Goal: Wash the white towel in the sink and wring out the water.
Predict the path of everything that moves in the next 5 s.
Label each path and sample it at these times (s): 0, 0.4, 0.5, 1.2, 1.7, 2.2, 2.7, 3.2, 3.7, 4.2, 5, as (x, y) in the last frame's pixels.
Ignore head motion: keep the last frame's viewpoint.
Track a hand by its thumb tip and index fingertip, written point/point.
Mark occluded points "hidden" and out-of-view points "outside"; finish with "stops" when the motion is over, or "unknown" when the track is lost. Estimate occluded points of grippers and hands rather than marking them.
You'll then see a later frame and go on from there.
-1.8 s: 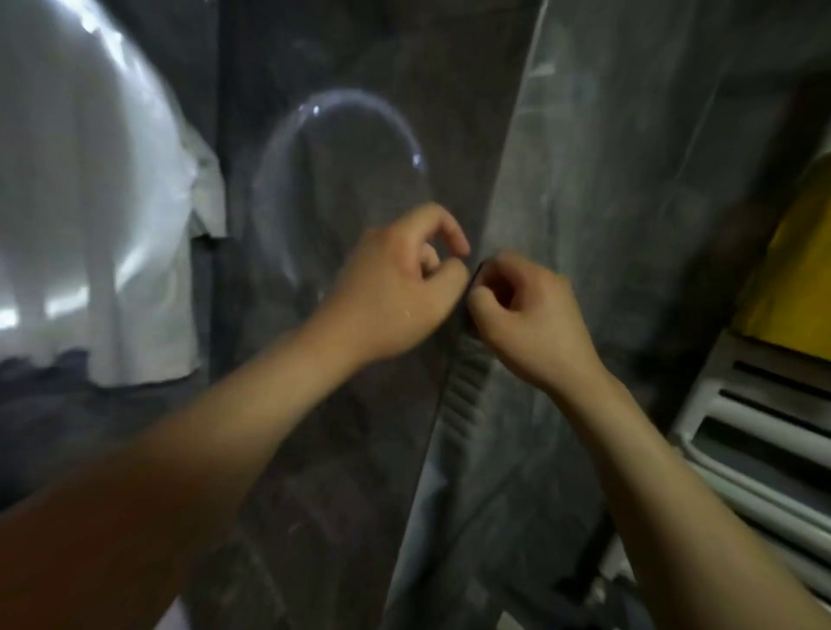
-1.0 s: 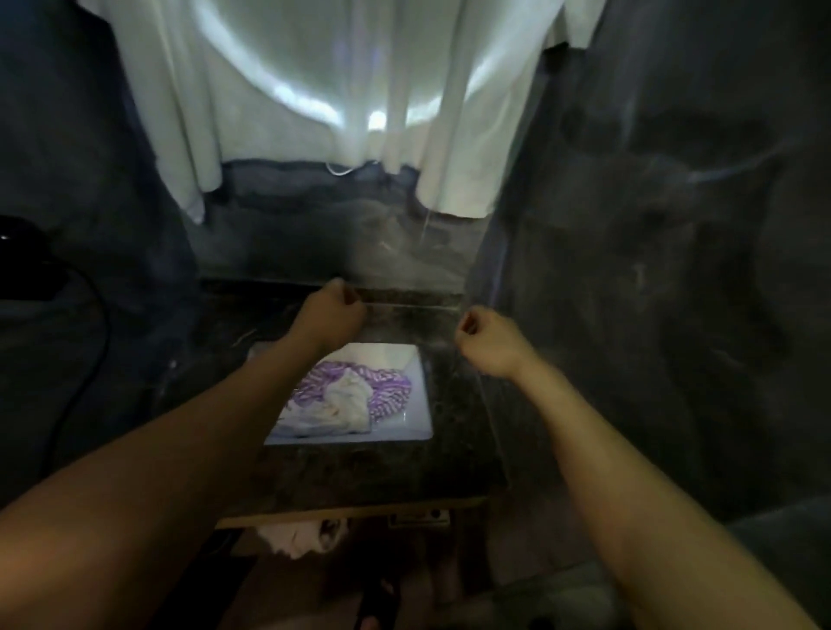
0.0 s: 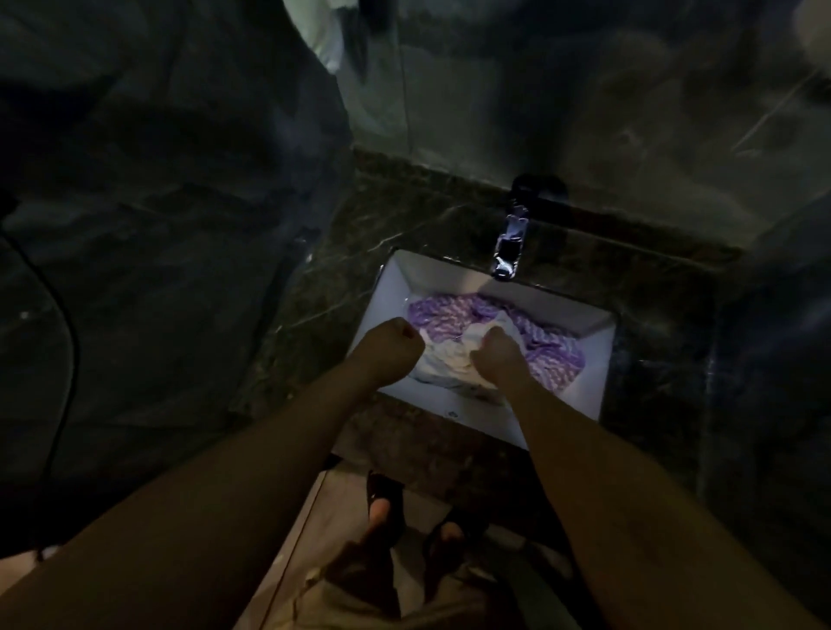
white towel: (457, 360) (472, 364) (482, 361) (560, 317) (583, 234) (576, 237) (634, 223) (619, 261) (608, 170) (593, 196) (711, 113)
left hand: (414, 335)/(411, 341) (427, 332)/(426, 340) (445, 326)/(443, 334) (636, 178)/(610, 210) outside outside (477, 150)/(549, 26) outside (475, 61)/(477, 92) (511, 226)/(530, 204) (680, 220)/(651, 106)
right hand: (478, 355)/(488, 346) (520, 337)/(514, 347) (543, 335)/(528, 342) (667, 263)/(642, 294) (714, 180)/(641, 188) (664, 267)/(649, 282) (825, 131)/(787, 159) (671, 204)/(675, 212) (604, 218)/(627, 169) (656, 106)/(619, 77) outside

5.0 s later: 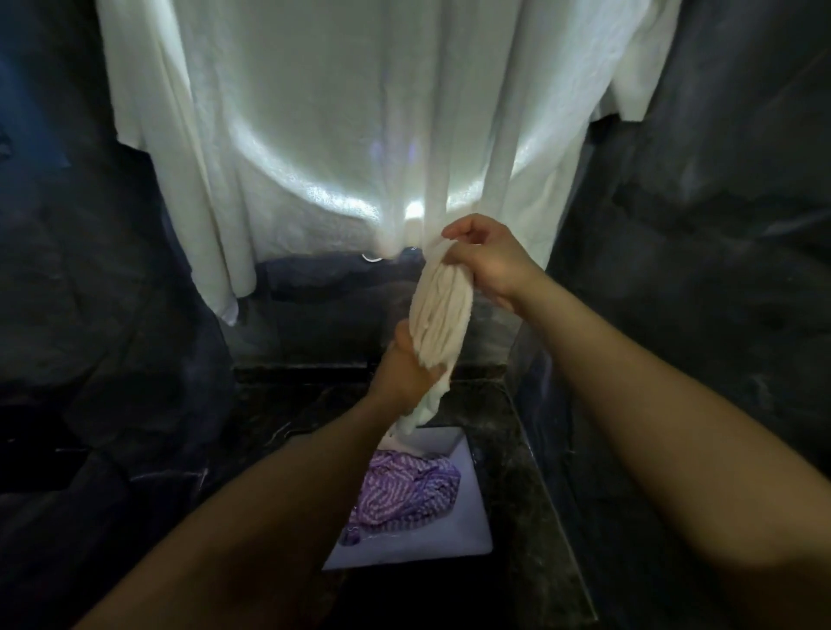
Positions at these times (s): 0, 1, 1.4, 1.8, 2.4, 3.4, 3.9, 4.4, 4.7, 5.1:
white towel: (439, 322) (439, 335) (430, 352) (430, 350) (423, 374) (427, 365) (422, 355) (419, 362) (416, 371) (419, 378)
left hand: (448, 362)/(418, 321) (408, 326)/(420, 306) (399, 355)/(412, 313) (411, 332)/(409, 332) (413, 343)/(415, 347) (403, 349)/(411, 341) (422, 327)/(402, 321) (410, 334)/(414, 336) (411, 345)/(418, 345) (415, 350)/(427, 356)
right hand: (445, 253)/(442, 236) (473, 344)/(444, 331) (444, 347)/(429, 355) (433, 343)/(426, 358) (439, 349)/(441, 372) (445, 344)/(431, 358) (429, 341)/(411, 351) (438, 340)/(437, 355) (437, 340)/(437, 360) (432, 347)/(433, 366)

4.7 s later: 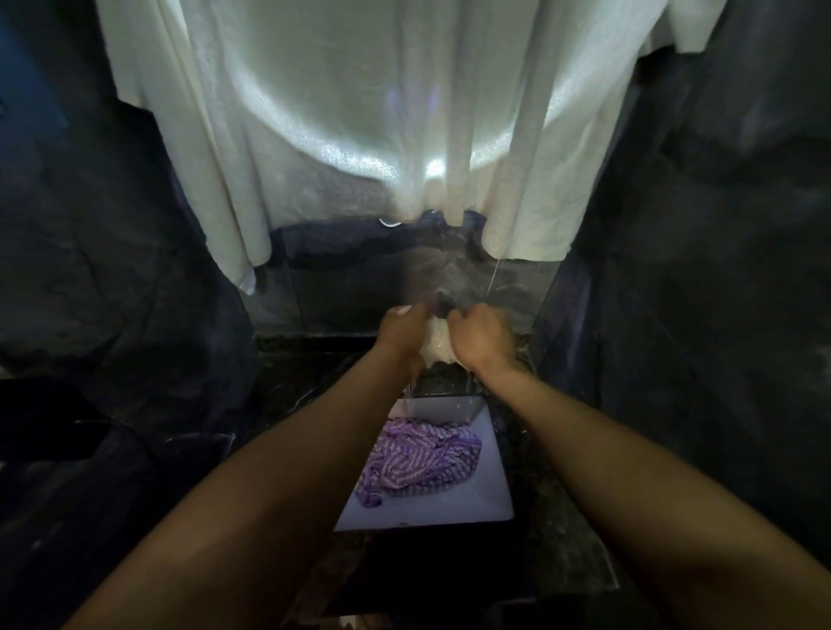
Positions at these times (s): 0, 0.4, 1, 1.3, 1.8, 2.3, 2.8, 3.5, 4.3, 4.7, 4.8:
white towel: (438, 342) (440, 349) (439, 330) (435, 331) (427, 339) (453, 319) (440, 316) (426, 324) (470, 322) (461, 327) (460, 327)
left hand: (432, 315)/(440, 315) (437, 320)/(449, 326) (427, 279)/(424, 299) (417, 287)/(432, 280) (402, 304)/(414, 313) (428, 285)/(442, 290) (435, 259)/(443, 258) (407, 289)/(408, 288) (463, 307)/(466, 281) (449, 344)/(464, 288) (444, 339)/(456, 289)
right hand: (460, 310)/(460, 330) (455, 317)/(455, 336) (434, 364)/(431, 337) (426, 368)/(425, 351) (423, 366)/(432, 355) (449, 342)/(442, 343) (438, 338)/(424, 341) (420, 352)/(430, 352) (467, 341)/(465, 348) (459, 345)/(456, 349) (455, 350)/(450, 346)

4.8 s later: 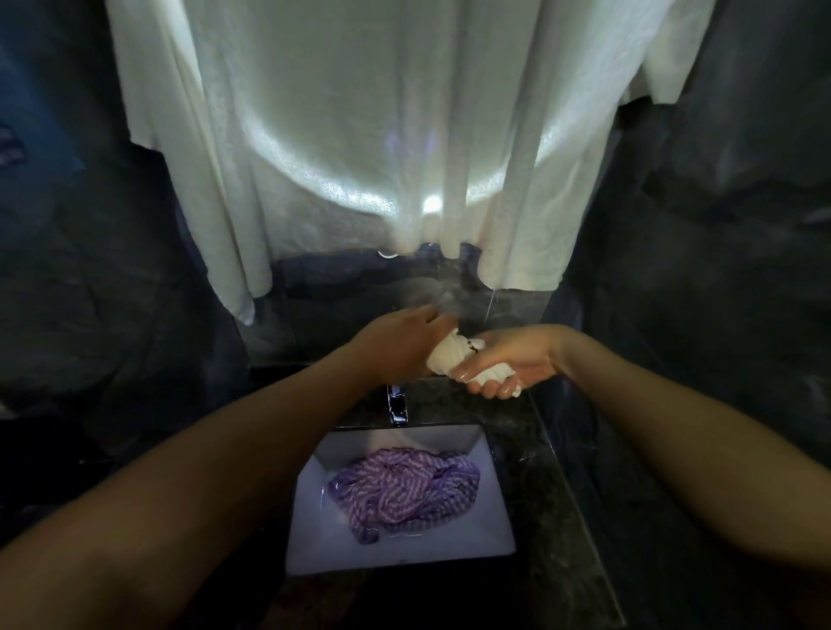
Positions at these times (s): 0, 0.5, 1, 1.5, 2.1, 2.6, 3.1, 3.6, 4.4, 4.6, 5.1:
white towel: (460, 357) (442, 354) (433, 358) (439, 362) (463, 358) (465, 357) (465, 345) (462, 349) (458, 362) (458, 368) (446, 340)
left hand: (445, 369)/(455, 320) (434, 367)/(436, 332) (413, 385)/(425, 353) (411, 390)/(430, 356) (436, 378)/(435, 333) (445, 374)/(451, 310) (446, 368)/(444, 321) (464, 382)/(456, 374) (458, 405)/(455, 396) (457, 407)/(453, 401) (448, 319)/(427, 311)
right hand: (456, 381)/(451, 377) (444, 380)/(461, 375) (436, 389)/(441, 362) (442, 394)/(447, 363) (462, 313)/(462, 366) (464, 336)/(447, 339) (472, 332)/(459, 332) (475, 321)/(469, 318) (463, 318)/(452, 333) (460, 321)/(453, 337) (464, 328)/(448, 336)

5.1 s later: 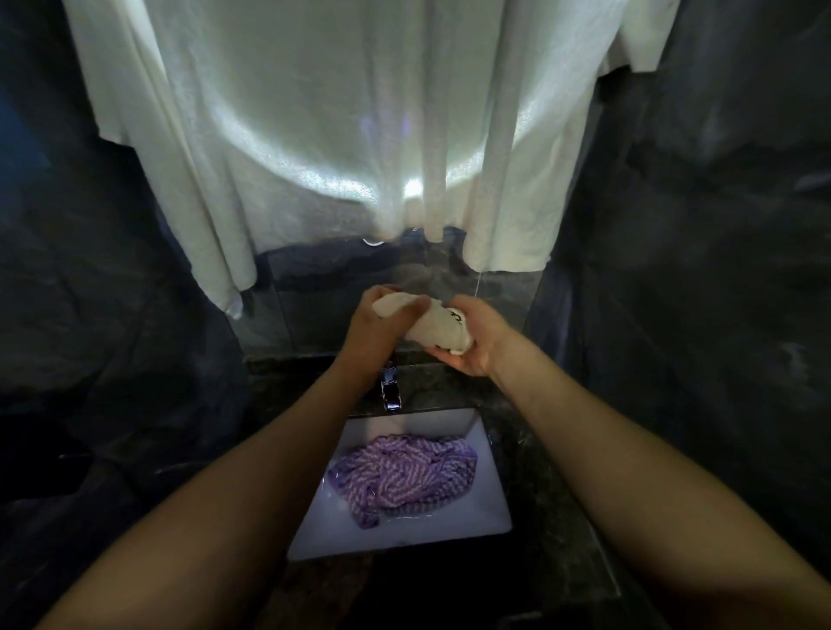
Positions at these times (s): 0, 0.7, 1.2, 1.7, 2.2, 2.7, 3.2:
white towel: (428, 323) (429, 342) (427, 347) (424, 327) (429, 302) (423, 329) (423, 328)
left hand: (428, 302)/(409, 296) (397, 310)/(398, 312) (399, 299)/(432, 307) (411, 294)/(420, 263) (401, 254)/(416, 261) (392, 300)/(402, 300) (399, 302)/(404, 301)
right hand: (447, 311)/(431, 320) (452, 315)/(457, 346) (440, 326)/(448, 350) (424, 328)/(417, 357) (447, 296)/(430, 310) (448, 317)/(441, 340) (451, 310)/(448, 338)

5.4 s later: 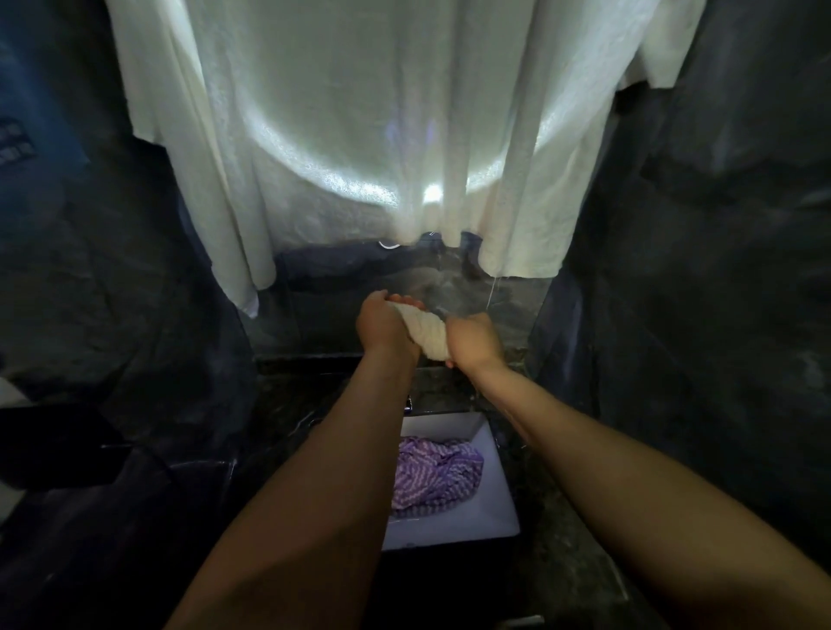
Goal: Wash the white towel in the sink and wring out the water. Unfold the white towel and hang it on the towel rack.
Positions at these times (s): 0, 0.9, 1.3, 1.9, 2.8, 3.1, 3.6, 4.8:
white towel: (425, 331) (450, 364) (498, 352) (529, 368) (575, 456) (683, 557) outside hidden
left hand: (395, 299)/(396, 304) (442, 329)/(432, 354) (477, 348)/(477, 345) (525, 378)/(517, 354) (600, 426)/(604, 413) (710, 504)/(721, 495) outside unknown
right hand: (451, 320)/(447, 338) (464, 334)/(466, 355) (515, 330)/(507, 341) (550, 317)/(528, 344) (672, 465)/(671, 453) (766, 526)/(741, 526) outside unknown

